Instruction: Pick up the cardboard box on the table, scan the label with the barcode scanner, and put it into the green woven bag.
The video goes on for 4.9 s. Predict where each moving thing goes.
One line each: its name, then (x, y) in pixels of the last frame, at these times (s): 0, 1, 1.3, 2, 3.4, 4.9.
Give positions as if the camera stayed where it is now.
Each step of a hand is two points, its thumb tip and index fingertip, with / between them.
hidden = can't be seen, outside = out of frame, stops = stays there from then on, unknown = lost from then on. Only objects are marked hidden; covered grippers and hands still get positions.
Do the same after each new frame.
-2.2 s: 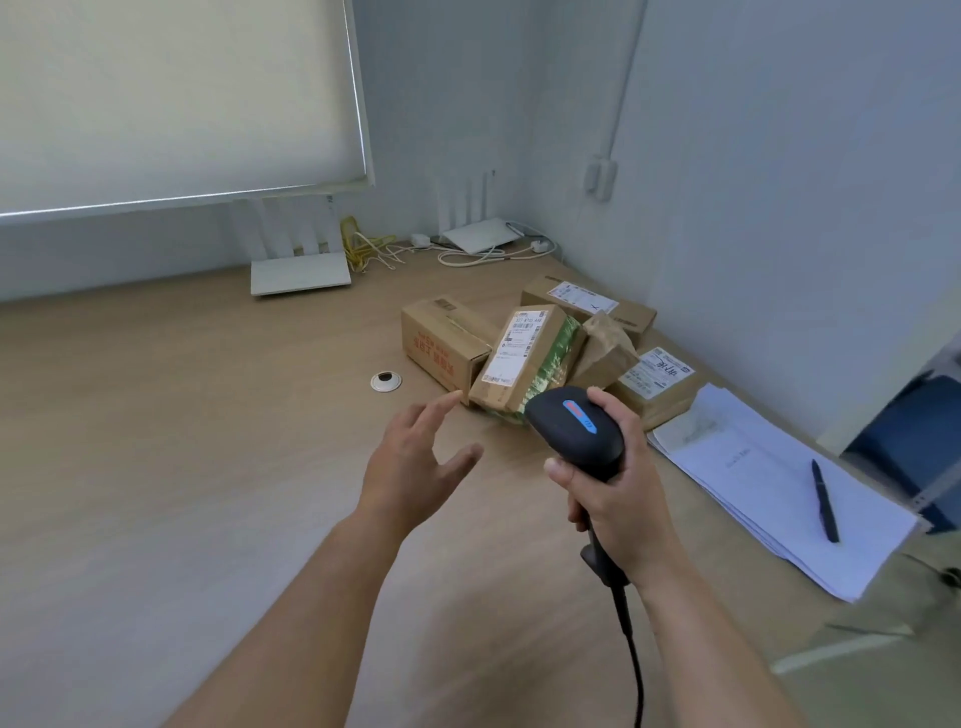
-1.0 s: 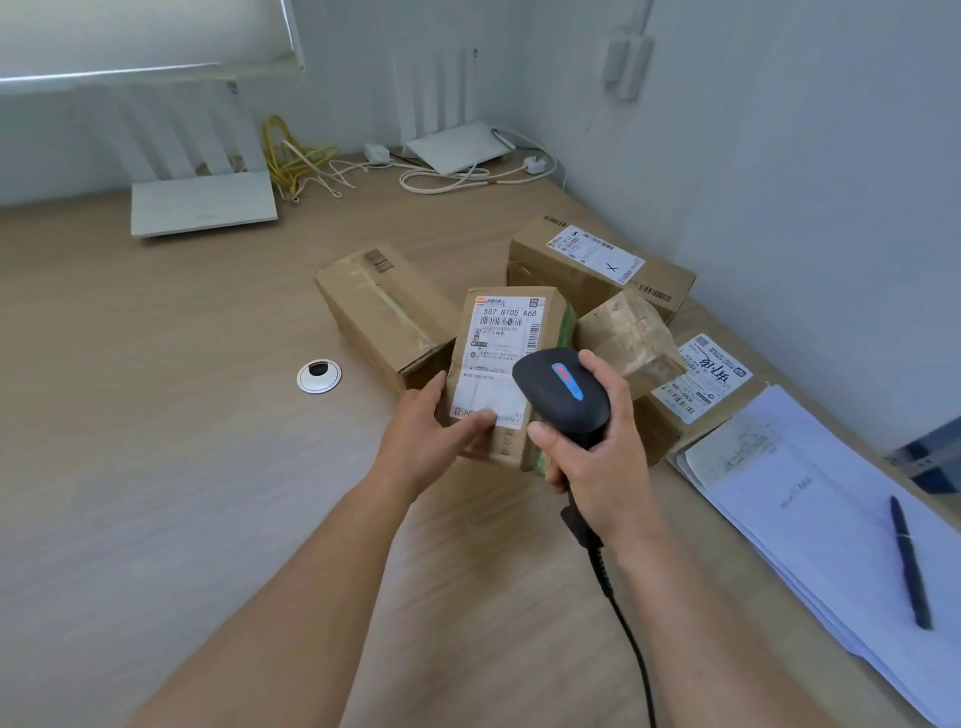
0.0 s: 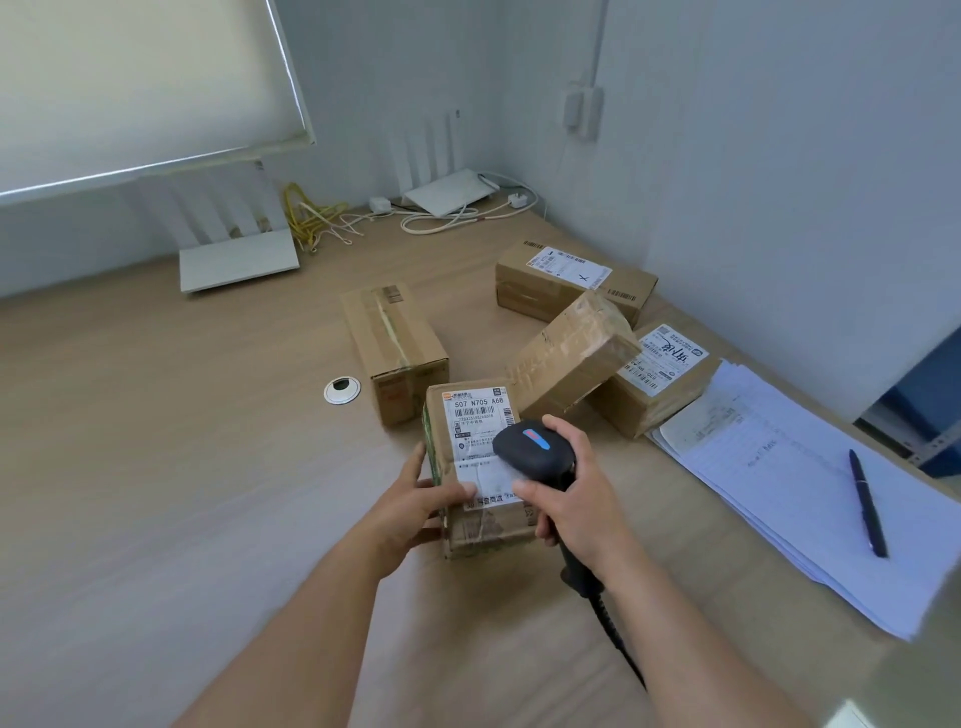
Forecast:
black barcode scanner: (542, 465) (397, 634) (378, 660) outside hidden hidden
cardboard box with green tape: (478, 465) (275, 533) (245, 558) outside hidden hidden
left hand: (480, 496)/(436, 440) (310, 584)/(225, 446) (286, 610)/(195, 464) outside unknown
right hand: (514, 484)/(537, 417) (340, 683)/(376, 531) (320, 698)/(354, 560) outside unknown

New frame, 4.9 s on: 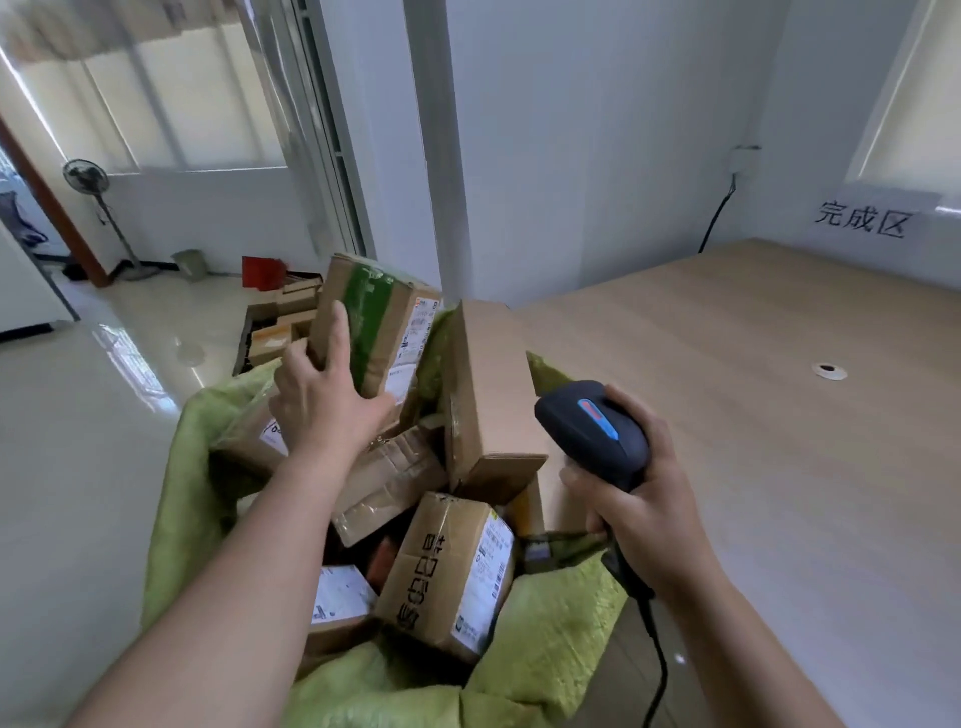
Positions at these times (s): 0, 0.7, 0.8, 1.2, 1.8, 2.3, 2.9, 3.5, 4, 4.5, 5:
black barcode scanner: (599, 449) (664, 470) (689, 497) outside hidden hidden hidden hidden hidden hidden hidden
cardboard box with green tape: (375, 333) (346, 411) (346, 411) (346, 411) hidden hidden hidden hidden hidden hidden hidden
left hand: (392, 389)/(331, 299) (526, 390)/(504, 334) (558, 412)/(544, 356) (744, 569)/(730, 460) unknown
right hand: (561, 472)/(598, 393) (617, 497)/(668, 413) (639, 517)/(699, 435) (887, 712)/outside unknown

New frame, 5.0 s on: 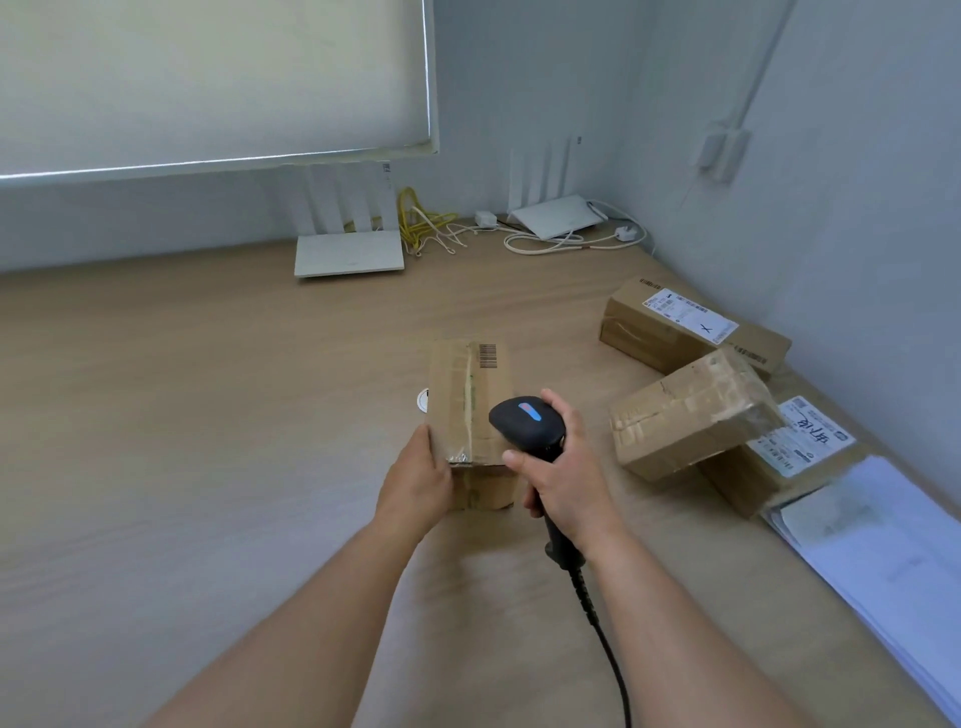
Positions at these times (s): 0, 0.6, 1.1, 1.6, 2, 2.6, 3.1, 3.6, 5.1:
black barcode scanner: (536, 438) (376, 698) outside outside outside outside outside outside outside
cardboard box with red print: (471, 420) (333, 601) outside outside outside outside outside outside outside
left hand: (436, 447)/(448, 440) (249, 684)/(279, 636) outside outside outside outside outside outside outside
right hand: (504, 454)/(536, 391) outside/(382, 617) outside outside outside outside outside outside outside

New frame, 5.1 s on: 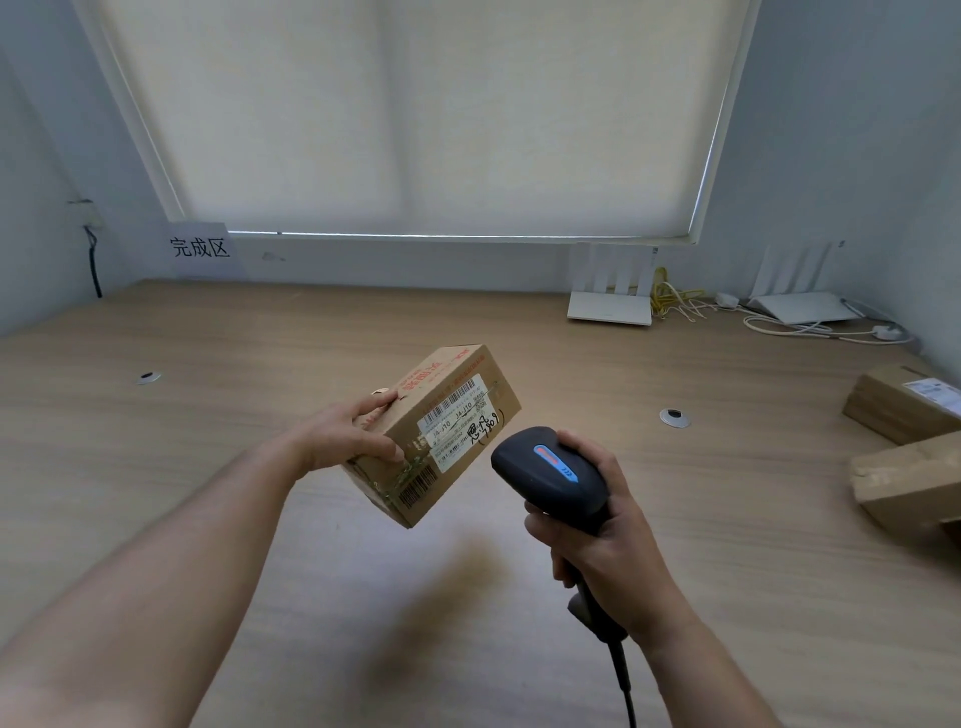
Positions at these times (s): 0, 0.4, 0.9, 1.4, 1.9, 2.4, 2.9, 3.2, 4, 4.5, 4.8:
black barcode scanner: (562, 489) (550, 519) (330, 604) outside outside outside outside outside outside outside outside
cardboard box with red print: (432, 432) (395, 466) (234, 524) outside outside outside outside outside outside outside outside
left hand: (404, 458)/(406, 391) (391, 534)/(344, 455) (202, 629)/(97, 569) outside unknown
right hand: (529, 528)/(552, 439) (516, 557)/(542, 463) (288, 656)/(309, 543) outside outside outside outside outside outside outside outside

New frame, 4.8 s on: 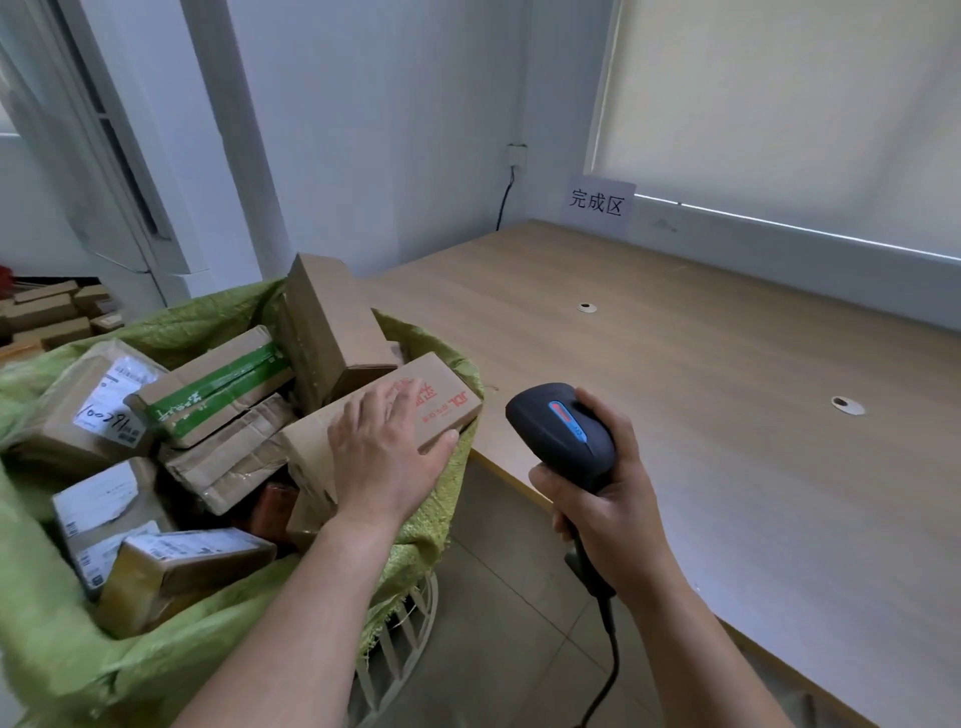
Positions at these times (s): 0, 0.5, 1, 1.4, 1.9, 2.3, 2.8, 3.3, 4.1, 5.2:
black barcode scanner: (571, 450) (739, 511) outside outside hidden hidden hidden hidden outside outside
left hand: (453, 423)/(409, 368) (608, 454)/(578, 382) (954, 587)/(912, 482) outside outside outside outside outside outside outside
right hand: (535, 476)/(567, 396) (694, 533)/(741, 451) outside outside unknown

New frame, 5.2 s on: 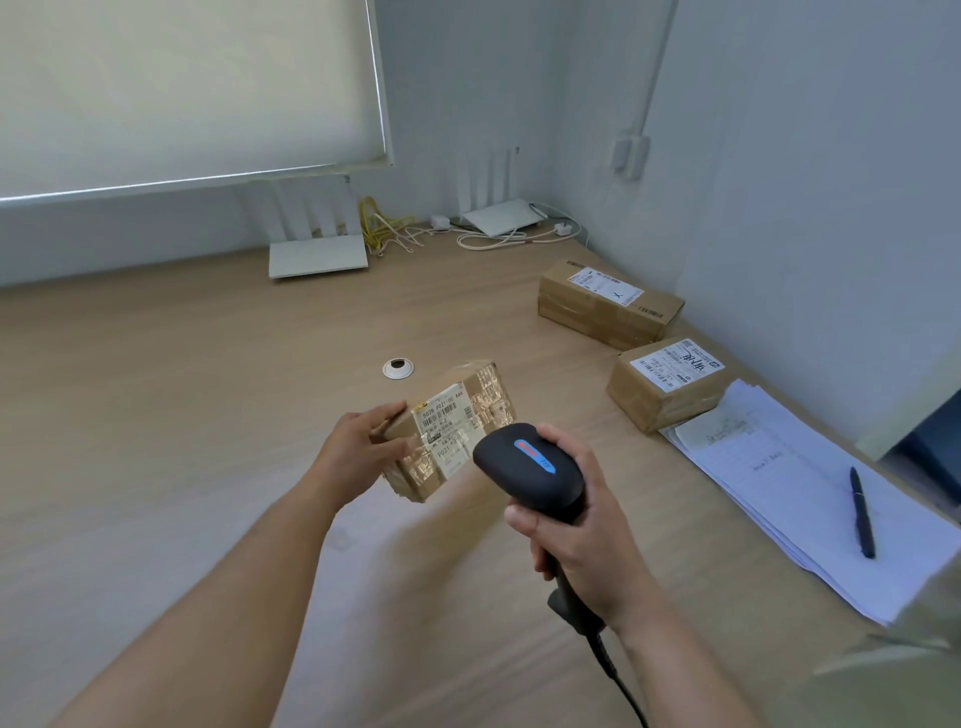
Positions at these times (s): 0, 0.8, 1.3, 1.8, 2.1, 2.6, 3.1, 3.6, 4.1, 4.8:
black barcode scanner: (541, 485) (480, 574) (345, 723) hidden hidden hidden hidden hidden hidden hidden
small cardboard box with clear tape: (446, 429) (410, 453) (284, 528) outside outside hidden hidden hidden hidden hidden
left hand: (405, 451)/(405, 411) (359, 484)/(364, 429) (200, 643)/(150, 547) outside unknown
right hand: (509, 516)/(529, 430) (441, 616)/(470, 504) outside/(309, 651) unknown

